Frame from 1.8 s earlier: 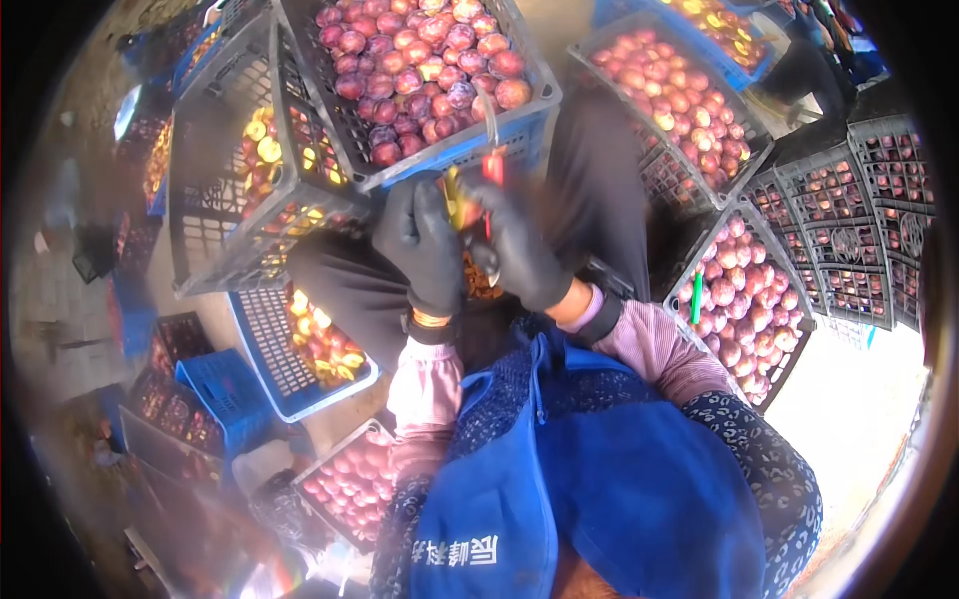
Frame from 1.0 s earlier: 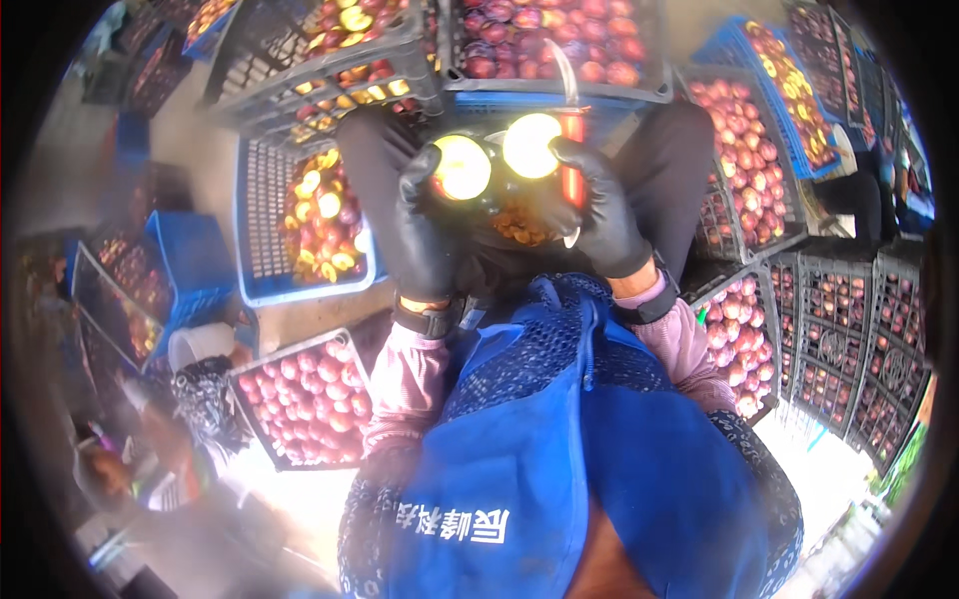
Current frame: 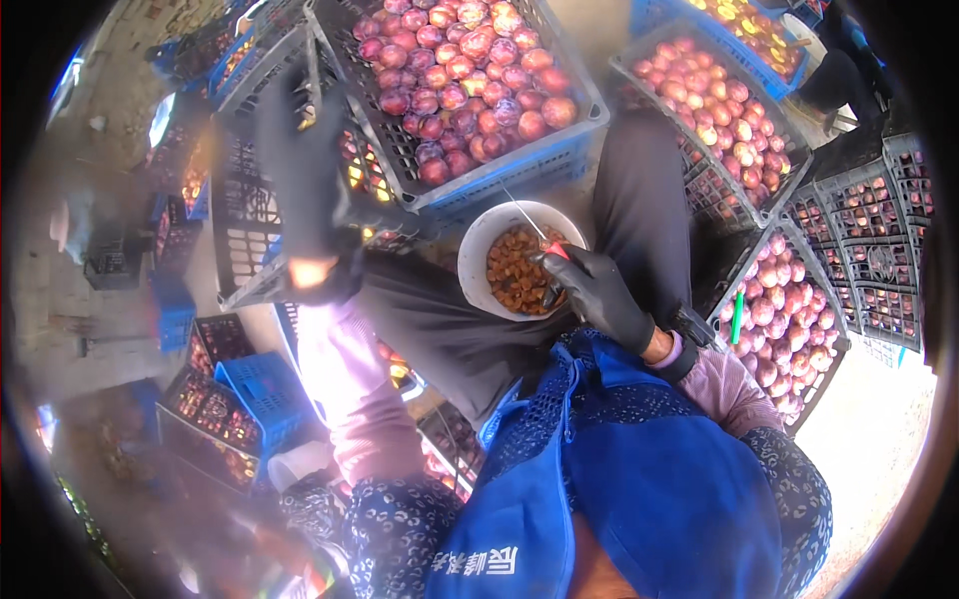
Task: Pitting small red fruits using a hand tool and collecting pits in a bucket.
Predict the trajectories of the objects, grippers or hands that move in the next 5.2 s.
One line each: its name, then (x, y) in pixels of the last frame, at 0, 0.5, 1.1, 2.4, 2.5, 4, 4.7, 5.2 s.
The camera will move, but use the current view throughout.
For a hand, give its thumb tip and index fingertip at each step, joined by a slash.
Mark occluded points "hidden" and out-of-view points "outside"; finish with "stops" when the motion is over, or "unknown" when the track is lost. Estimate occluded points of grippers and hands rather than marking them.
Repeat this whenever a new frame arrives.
red-handled pitting knife: (548, 244) (596, 246) (555, 222) (554, 258) (556, 257) (563, 249) (514, 257) (518, 258)
red plum: hidden hidden (474, 159) (529, 223) (529, 221) (521, 234) (478, 236) (485, 238)
left hand: (341, 80)/(313, 55) (391, 112)/(379, 91) (477, 173)/(470, 120) (514, 212)/(525, 179) (520, 213)/(521, 177) (522, 224)/(523, 191) (507, 236)/(479, 205) (501, 231)/(479, 201)
right hand: (555, 254)/(549, 255) (609, 254)/(597, 251) (575, 230)/(552, 237) (558, 270)/(557, 246) (558, 270)/(556, 246) (564, 255)/(557, 263) (521, 281)/(518, 291) (527, 271)/(523, 297)

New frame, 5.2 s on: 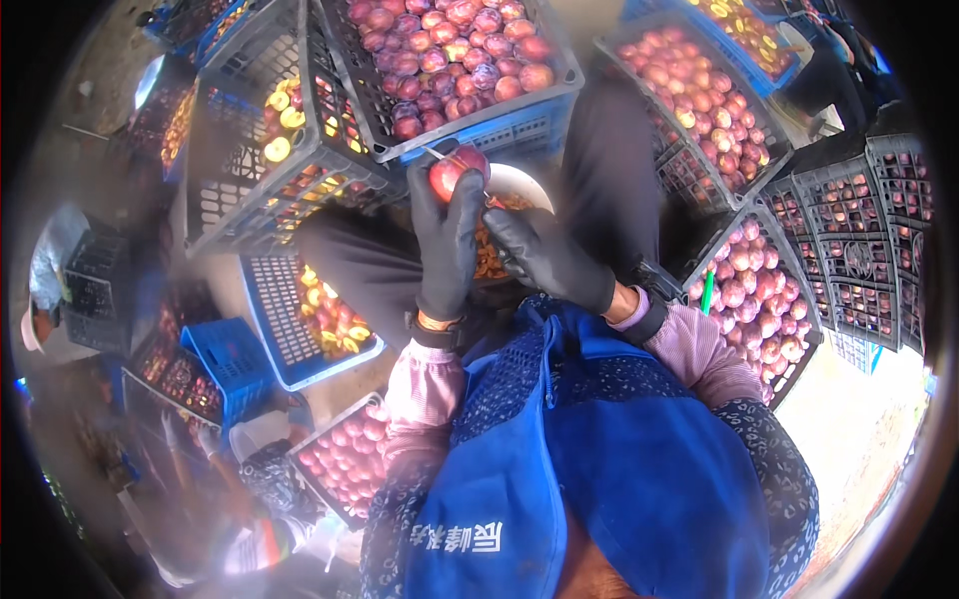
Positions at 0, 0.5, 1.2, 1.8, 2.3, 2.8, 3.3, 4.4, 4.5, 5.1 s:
red-handled pitting knife: (490, 201) (529, 161) (459, 140) (409, 184) (370, 171) (377, 170) (396, 215) (295, 205) (272, 184) (535, 146)
red plum: (458, 174) (447, 189) (440, 189) (395, 226) (361, 204) (373, 222) (324, 251) (295, 252) (268, 230) hidden
left hand: (475, 168)/(456, 140) (480, 206)/(432, 145) (425, 177)/(410, 164) (368, 201)/(370, 194) (338, 202)/(356, 195) (334, 188)/(344, 201) (337, 222)/(308, 213) (280, 340)/(283, 318) (279, 339)/(284, 317) (404, 44)/(379, 32)
right hand: (497, 213)/(491, 242) (523, 189)/(519, 183) (438, 179)/(433, 159) (389, 212)/(389, 215) (360, 218)/(361, 177) (368, 182)/(368, 210) (393, 171)/(376, 210) (290, 200)/(304, 234) (268, 191)/(287, 229) (543, 149)/(526, 157)

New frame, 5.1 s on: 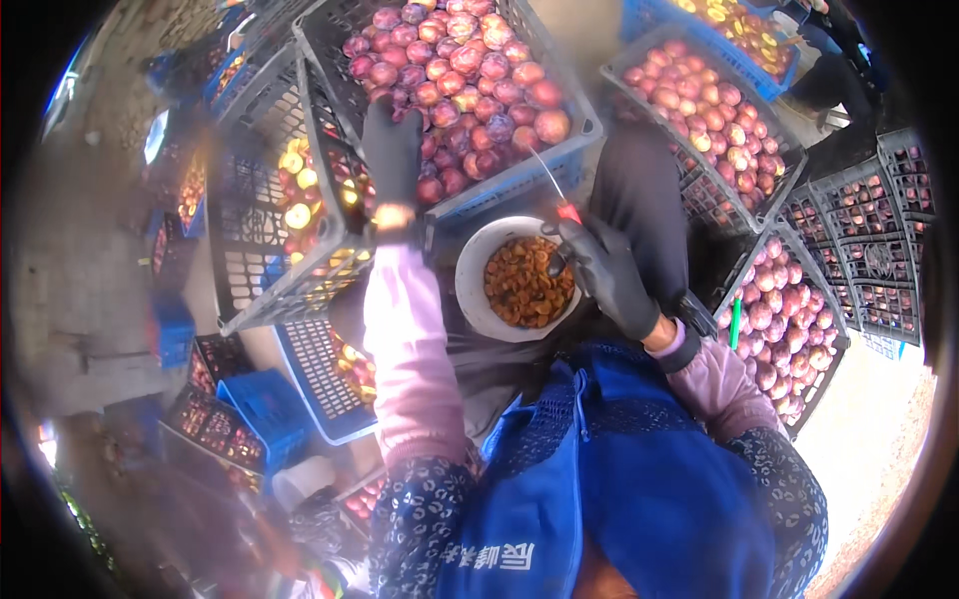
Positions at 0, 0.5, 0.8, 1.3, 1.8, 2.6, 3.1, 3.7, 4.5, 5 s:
red-handled pitting knife: (566, 210) (614, 228) (584, 225) (547, 246) (540, 270) (549, 269) (555, 267) (549, 269) (554, 270) (547, 277)
red plum: hidden hidden (430, 110) (487, 195) (499, 226) (519, 233) (519, 228) (509, 239) (514, 246) (517, 246)
left hand: (420, 102)/(392, 89) (444, 111)/(427, 97) (422, 92)/(434, 83) (451, 189)/(463, 168) (520, 234)/(485, 204) (516, 250)/(501, 213) (536, 232)/(508, 194) (533, 237)/(507, 206) (549, 246)/(514, 208) (554, 245)/(517, 211)
right hand: (575, 214)/(558, 221) (627, 228)/(605, 233) (596, 224)/(570, 235) (561, 258)/(544, 263) (552, 285)/(544, 273) (549, 279)/(555, 258) (551, 277)/(552, 255) (543, 284)/(539, 273) (553, 296)/(555, 303) (547, 297)/(546, 311)

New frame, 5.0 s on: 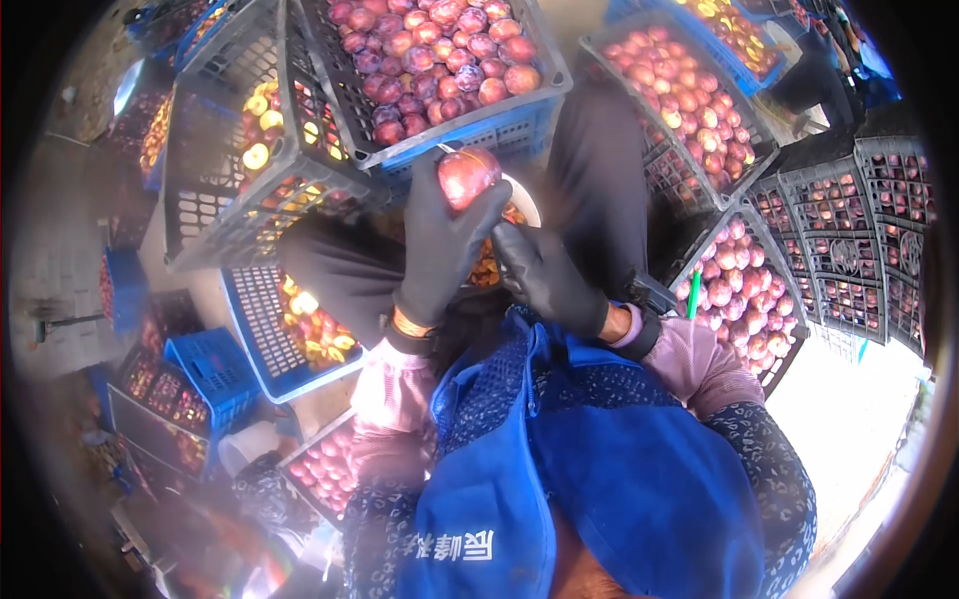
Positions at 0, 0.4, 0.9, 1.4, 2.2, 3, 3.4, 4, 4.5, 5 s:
red-handled pitting knife: (499, 217) (506, 209) (506, 201) (498, 214) (474, 199) (467, 197) (433, 218) (220, 164) (535, 145) (585, 170)
red plum: (469, 178) (462, 167) (460, 164) (455, 180) (469, 211) (430, 205) (329, 288) (231, 225) hidden hidden
left hand: (508, 178)/(472, 144) (457, 167)/(476, 140) (431, 162)/(457, 139) (463, 178)/(461, 152) (456, 187)/(460, 168) (393, 184)/(412, 184) (329, 271)/(307, 265) (265, 327)/(269, 299) (396, 49)/(379, 39) (442, 57)/(427, 50)
right hand: (498, 237)/(495, 255) (503, 215)/(507, 193) (515, 215)/(517, 198) (504, 224)/(501, 211) (469, 232)/(482, 168) (467, 157)/(456, 200) (441, 182)/(419, 223) (213, 209)/(236, 173) (536, 155)/(525, 156) (592, 179)/(578, 178)

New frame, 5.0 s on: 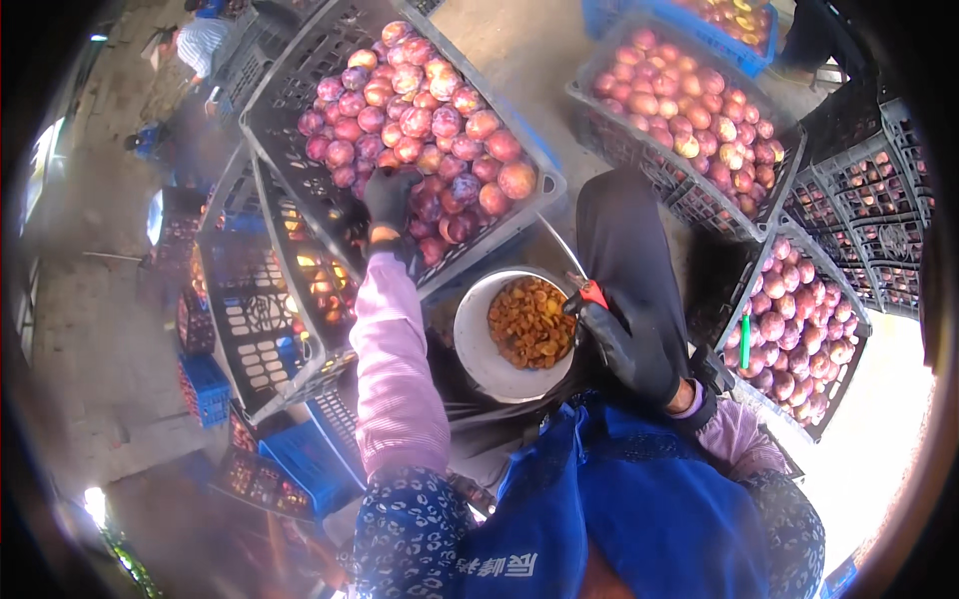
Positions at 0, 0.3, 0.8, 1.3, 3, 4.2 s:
red-handled pitting knife: (589, 289) (553, 310) (539, 335) (503, 370) (513, 359) (540, 360)
red plum: (390, 162) (374, 181) (411, 281) (437, 357) (467, 360) (481, 366)
left hand: (426, 166)/(411, 158) (349, 170)/(378, 153) (393, 289)/(393, 246) (423, 375)/(426, 318) (460, 370)/(462, 319) (459, 361)/(480, 332)
right hand: (595, 303)/(585, 296) (560, 323)/(549, 316) (554, 342)/(541, 348) (513, 387)/(507, 366) (520, 378)/(530, 363) (528, 376)/(540, 358)

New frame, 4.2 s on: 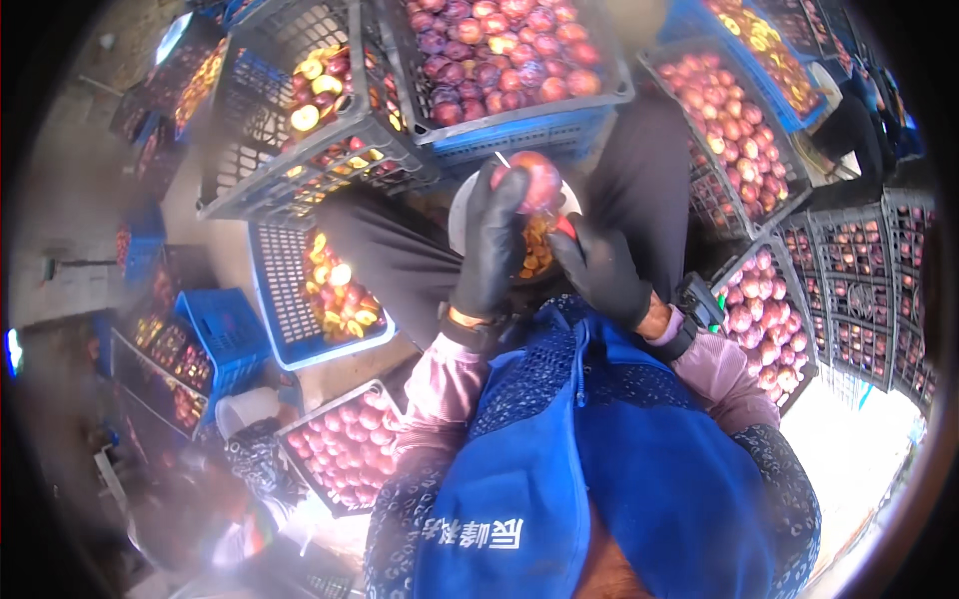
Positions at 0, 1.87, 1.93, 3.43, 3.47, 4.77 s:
red-handled pitting knife: (562, 225) (379, 216) (368, 222) (441, 206) (451, 200) outside
red plum: (529, 183) (378, 260) (368, 269) (208, 198) (198, 174) hidden
black crate of plum halves: (307, 112) (307, 112) (307, 112) (307, 112) (307, 112) (326, 113)
left hand: (518, 161)/(537, 154) (365, 247)/(365, 232) (339, 259)/(347, 246) (218, 217)/(189, 213) (205, 184)/(174, 183) (344, 205)/(364, 183)
right hand: (548, 233)/(559, 226) (373, 264)/(362, 225) (360, 269)/(350, 239) (428, 221)/(414, 214) (439, 208)/(424, 201) outside

